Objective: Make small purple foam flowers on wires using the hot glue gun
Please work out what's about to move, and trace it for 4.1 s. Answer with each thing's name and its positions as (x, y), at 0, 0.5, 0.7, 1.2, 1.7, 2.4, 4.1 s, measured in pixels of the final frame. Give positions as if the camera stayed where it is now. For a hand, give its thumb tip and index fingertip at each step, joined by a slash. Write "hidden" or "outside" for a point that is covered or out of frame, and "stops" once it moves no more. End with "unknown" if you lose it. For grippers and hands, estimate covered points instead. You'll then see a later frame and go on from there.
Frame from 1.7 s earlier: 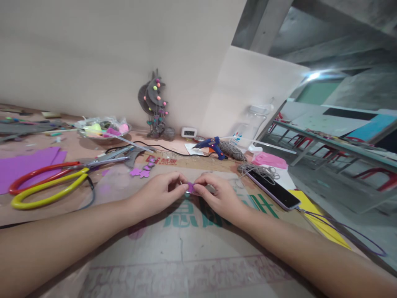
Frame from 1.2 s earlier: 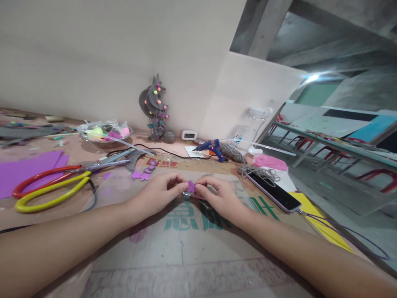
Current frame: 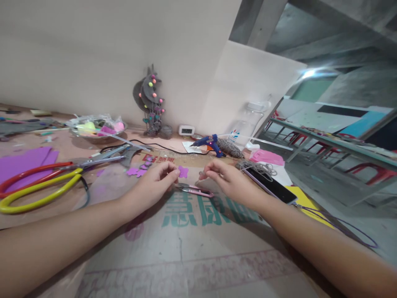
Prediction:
purple foam flower: (183, 172) (190, 185) (190, 185) (184, 176) (176, 166) (181, 173) (181, 173)
left hand: (180, 171)/(178, 179) (186, 181)/(187, 191) (187, 182)/(185, 192) (180, 173)/(176, 182) (172, 163)/(173, 169) (178, 169)/(178, 176) (177, 171)/(177, 178)
right hand: (207, 172)/(206, 177) (200, 188)/(188, 184) (200, 188)/(187, 183) (212, 167)/(207, 163) (235, 147)/(230, 147) (202, 183)/(197, 176) unknown

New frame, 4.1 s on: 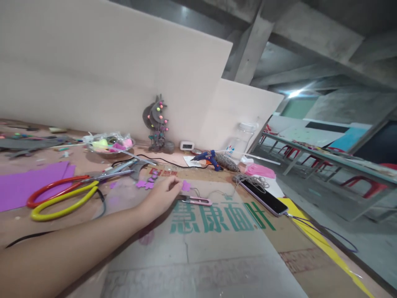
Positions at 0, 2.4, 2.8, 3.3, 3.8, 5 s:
purple foam flower: (185, 186) (186, 185) (185, 183) (186, 185) (190, 190) (192, 195)
blue hot glue gun: (207, 157) (207, 157) (207, 157) (218, 159) (216, 177) (209, 184)
left hand: (182, 185)/(182, 190) (183, 182)/(180, 189) (182, 180)/(180, 188) (183, 183)/(180, 191) (187, 188)/(184, 195) (191, 199)/(191, 202)

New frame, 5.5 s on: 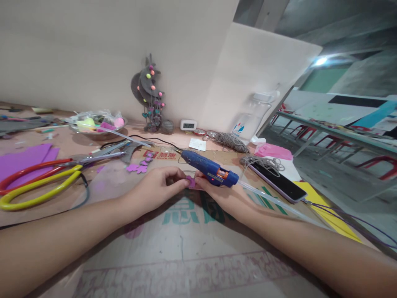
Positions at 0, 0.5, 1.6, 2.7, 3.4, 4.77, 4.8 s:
purple foam flower: (191, 182) (183, 169) (181, 166) stops
blue hot glue gun: (210, 168) (223, 168) (216, 176) stops
left hand: (189, 181)/(187, 188) (181, 170)/(179, 178) (179, 168)/(180, 174) stops
right hand: (197, 175)/(197, 179) (216, 175)/(216, 181) (206, 182)/(216, 185) (208, 180)/(213, 181) (208, 179)/(211, 178) stops

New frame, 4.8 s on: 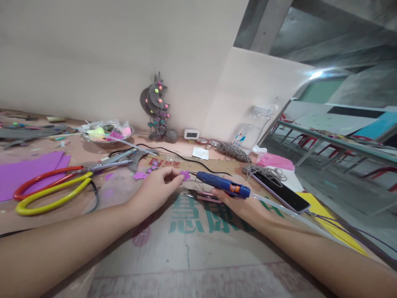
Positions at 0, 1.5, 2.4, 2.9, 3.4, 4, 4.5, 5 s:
purple foam flower: (185, 175) (184, 174) (185, 174) (188, 177) (187, 173) (186, 171) (190, 178) (194, 184)
blue hot glue gun: (222, 185) (220, 187) (235, 156) (210, 143) (208, 147) stops
thin gray wire stem: hidden hidden (199, 183) (199, 183) (199, 183) (197, 179) (196, 175) (200, 168)
left hand: (184, 176)/(183, 183) (184, 176)/(183, 182) (181, 173)/(181, 183) (186, 177)/(185, 180) (183, 173)/(182, 177) (181, 171)/(179, 175) (189, 178)/(185, 182) (193, 185)/(189, 188)
right hand: (212, 188)/(214, 187) (212, 190)/(215, 192) (227, 162)/(223, 175) (208, 148)/(211, 150) (213, 160)/(216, 154) (191, 175)/(193, 178) (202, 168)/(203, 170) (203, 164)/(201, 159)

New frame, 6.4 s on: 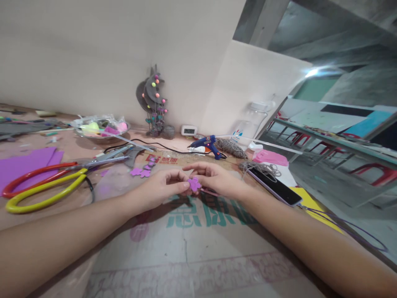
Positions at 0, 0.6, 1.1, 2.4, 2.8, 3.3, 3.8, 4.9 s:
purple foam flower: (195, 185) (187, 177) (185, 176) (188, 182) stops
thin gray wire stem: (194, 172) (203, 170) (203, 166) hidden hidden hidden hidden hidden
pink thread snips: (207, 191) (207, 191) (207, 191) (199, 184) (197, 185) (197, 184) hidden hidden
left hand: (193, 185)/(191, 189) (184, 178)/(181, 181) (182, 176)/(179, 179) (182, 182)/(181, 186) (182, 184)/(181, 188) (182, 185)/(182, 188) (182, 184)/(182, 188) (183, 183)/(184, 185)
right hand: (192, 180)/(183, 171) (203, 166)/(200, 168) (209, 160)/(208, 163) (199, 173)/(195, 177) (196, 179)/(194, 181) (197, 178)/(196, 181) (195, 176)/(196, 179) (190, 185)/(186, 168)

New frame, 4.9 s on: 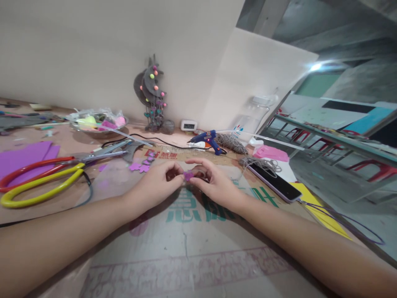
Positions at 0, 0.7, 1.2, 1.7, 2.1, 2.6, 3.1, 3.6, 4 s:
left hand: (183, 177)/(184, 180) (184, 172)/(187, 178) (185, 172)/(188, 178) (183, 171)/(187, 168) (184, 172)/(187, 172) (184, 173)/(187, 176) (185, 174)/(187, 178) (187, 177)/(195, 177) (188, 170)/(190, 181)
right hand: (190, 180)/(186, 163) (192, 178)/(188, 164) (195, 169)/(192, 169) (192, 172)/(192, 180) (192, 171)/(193, 179) (194, 170)/(192, 173) (194, 169)/(192, 179) stops

